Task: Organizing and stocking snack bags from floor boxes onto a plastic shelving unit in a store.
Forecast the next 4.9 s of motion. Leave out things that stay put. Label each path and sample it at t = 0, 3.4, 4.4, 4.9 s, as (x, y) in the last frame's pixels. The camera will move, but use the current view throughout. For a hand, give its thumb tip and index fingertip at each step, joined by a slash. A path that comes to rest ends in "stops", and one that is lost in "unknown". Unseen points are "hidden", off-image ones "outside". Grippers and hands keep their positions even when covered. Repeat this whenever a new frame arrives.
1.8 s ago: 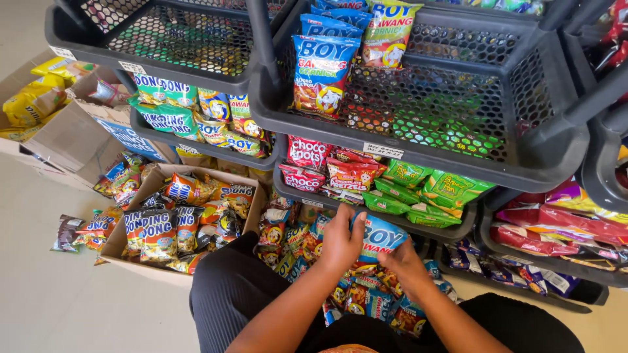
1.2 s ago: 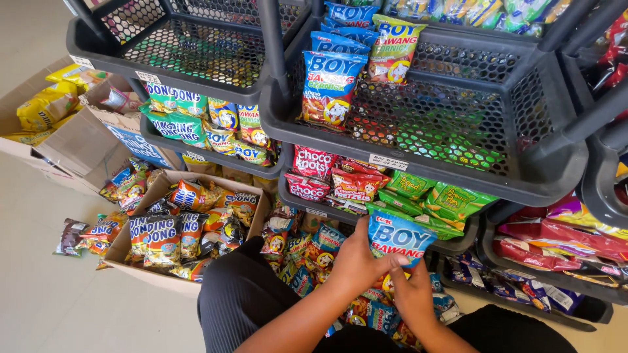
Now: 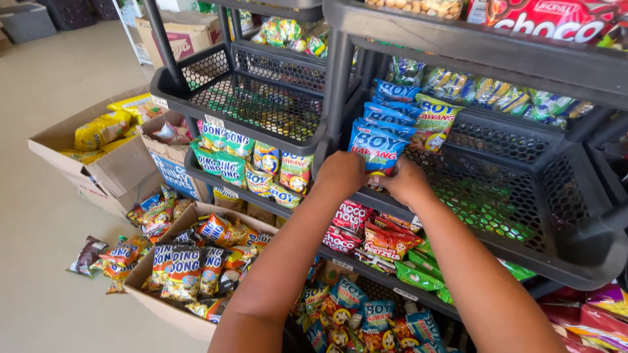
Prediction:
blue Boy Bawang snack bag: hidden hidden (458, 136) (444, 123)
left hand: (367, 178)/(358, 173) (421, 270)/(417, 259) (442, 196)/(434, 185) (438, 175)/(439, 161)

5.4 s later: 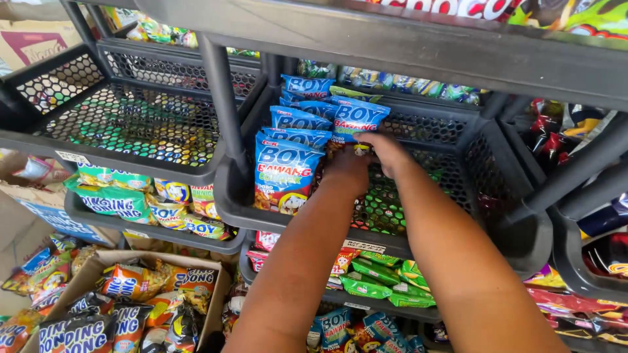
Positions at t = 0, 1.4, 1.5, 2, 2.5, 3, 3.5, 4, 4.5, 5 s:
blue Boy Bawang snack bag: (357, 126) (358, 124) (357, 125) (357, 126) (352, 116) (349, 105) (356, 107) stops
yellow-green Boy Bawang snack bag: (355, 95) (355, 95) (355, 95) (355, 95) (397, 127) (407, 128) (410, 124) (412, 127) (403, 136) (437, 124)
left hand: (360, 179)/(376, 162) (376, 168)/(369, 157) (374, 167)/(369, 158) (371, 169)/(368, 158) (370, 164)/(364, 147) (362, 151)/(348, 134) (369, 150)/(350, 120) (376, 144)/(344, 100) (379, 146)/(352, 101) (371, 159)/(363, 121)
right hand: (356, 137)/(354, 133) (382, 125)/(369, 126) (381, 124)/(367, 127) (391, 124)/(383, 131) (422, 131)/(425, 134) (406, 130)/(429, 130) (396, 132)/(413, 130) (386, 135)/(403, 131) (384, 145)/(389, 136) (422, 135)/(435, 129)

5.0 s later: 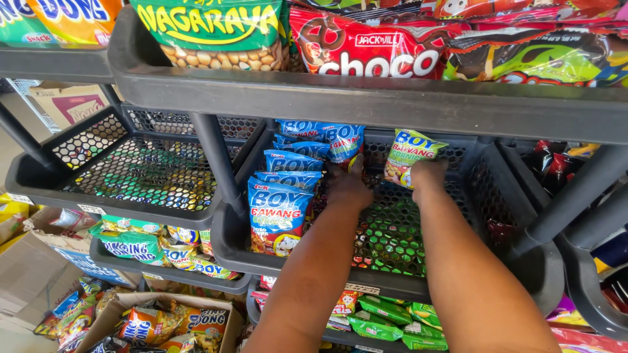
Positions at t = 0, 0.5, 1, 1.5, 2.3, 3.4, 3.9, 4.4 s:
yellow-green Boy Bawang snack bag: (411, 159) (403, 158) (403, 160) (402, 159) (400, 159) (401, 159) (401, 157) (401, 148)
left hand: (366, 192)/(356, 155) (358, 177)/(337, 161) (374, 181)/(345, 153) (364, 185)/(335, 155) (357, 185)/(329, 162) (366, 187)/(349, 151) (379, 182)/(371, 174) (307, 309)/(313, 299)
right hand: (419, 165)/(433, 157) (403, 162)/(409, 154) (404, 165)/(410, 156) (402, 164)/(412, 156) (401, 165)/(410, 157) (402, 166)/(410, 157) (401, 166)/(410, 159) (419, 155)/(426, 149)

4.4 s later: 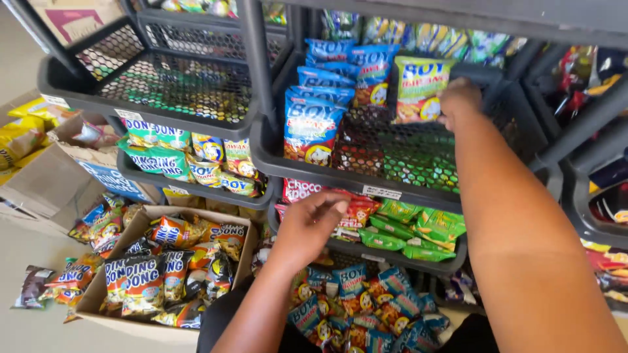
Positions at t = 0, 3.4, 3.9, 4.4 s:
left hand: (345, 208)/(348, 203) (328, 324)/(328, 310) (347, 299)/(346, 290) (424, 263)/(413, 263)

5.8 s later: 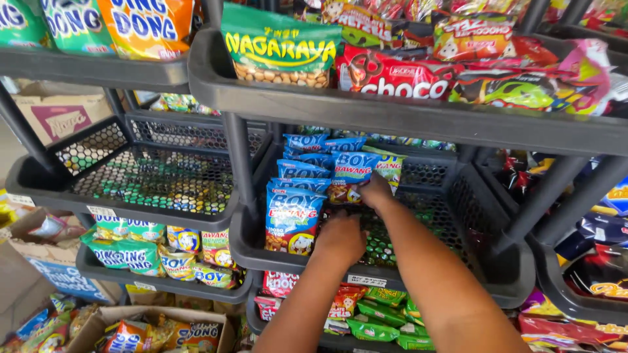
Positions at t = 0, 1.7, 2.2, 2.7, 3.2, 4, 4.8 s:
blue Boy Bawang snack bag: hidden hidden hidden hidden outside (385, 183) (343, 191)
right hand: (352, 189)/(361, 180) outside outside outside outside (376, 192)/(388, 178) (352, 187)/(367, 183)

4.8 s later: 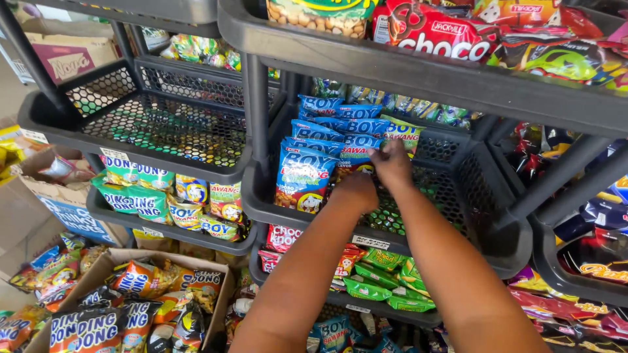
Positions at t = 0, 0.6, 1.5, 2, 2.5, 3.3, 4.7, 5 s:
blue Boy Bawang snack bag: hidden hidden hidden hidden outside (383, 164) hidden (366, 206)
left hand: (367, 196)/(363, 182) (370, 188)/(368, 183) outside outside outside (369, 181)/(351, 154) (389, 222)/(385, 222) (411, 318)/(399, 322)
right hand: (368, 153)/(383, 151) (383, 180)/(387, 175) outside/(427, 349) (423, 352)/(420, 337) outside/(423, 346) (375, 178)/(375, 166) (397, 335)/(394, 333) outside/(410, 352)

